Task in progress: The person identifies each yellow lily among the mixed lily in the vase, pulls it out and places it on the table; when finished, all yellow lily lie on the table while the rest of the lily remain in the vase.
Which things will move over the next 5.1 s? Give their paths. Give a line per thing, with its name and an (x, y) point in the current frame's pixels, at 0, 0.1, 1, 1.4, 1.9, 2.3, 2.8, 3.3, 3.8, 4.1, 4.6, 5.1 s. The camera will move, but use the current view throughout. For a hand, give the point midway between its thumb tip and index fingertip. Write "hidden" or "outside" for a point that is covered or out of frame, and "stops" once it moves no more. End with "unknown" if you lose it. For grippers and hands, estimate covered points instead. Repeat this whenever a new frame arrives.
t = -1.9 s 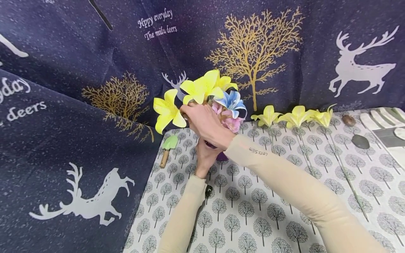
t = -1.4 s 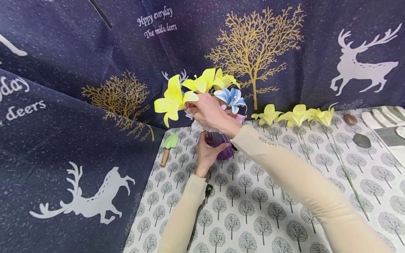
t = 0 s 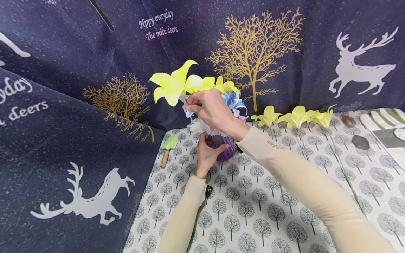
yellow lily: (175, 85) (176, 81) (231, 9) (257, 8) (276, 5) (326, 4) (359, 25) (290, 90) (257, 113) (251, 119) (250, 123) (249, 123)
right hand: (185, 108) (185, 106) (207, 51) (223, 44) (247, 28) (297, 21) (311, 65) (273, 112) (250, 133) (245, 139) (244, 144) (246, 141)

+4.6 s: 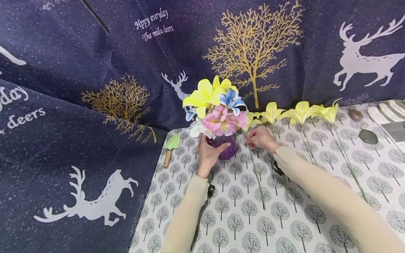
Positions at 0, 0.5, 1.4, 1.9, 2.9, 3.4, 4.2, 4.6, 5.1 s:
yellow lily: (202, 97) (202, 97) (202, 97) (201, 89) (195, 84) (190, 98) (193, 83) (195, 88) (207, 71)
right hand: (246, 142) (247, 139) (206, 113) (205, 107) (196, 100) (204, 104) (205, 105) (205, 97) (205, 93)

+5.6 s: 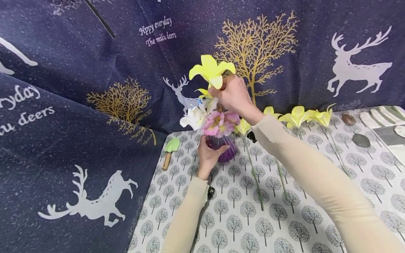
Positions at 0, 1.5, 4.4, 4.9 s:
yellow lily: (211, 72) (314, 48) hidden hidden
right hand: (214, 93) (290, 77) unknown

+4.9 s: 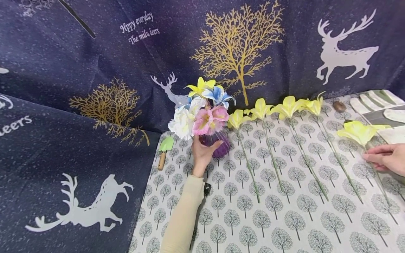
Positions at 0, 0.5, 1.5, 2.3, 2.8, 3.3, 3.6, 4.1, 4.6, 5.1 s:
yellow lily: (201, 88) (201, 88) (201, 88) hidden hidden (209, 73) (208, 70) (200, 77) (200, 70) (202, 55)

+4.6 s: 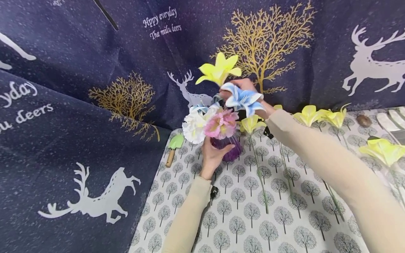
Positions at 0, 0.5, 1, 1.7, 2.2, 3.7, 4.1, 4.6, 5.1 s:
yellow lily: (219, 70) (223, 55) (223, 54) (237, 49) (237, 34) (392, 27) (366, 92) (345, 129) (338, 146)
right hand: (220, 90) (220, 81) (220, 81) (228, 74) (228, 66) (351, 66) (348, 119) (339, 152) (340, 167)

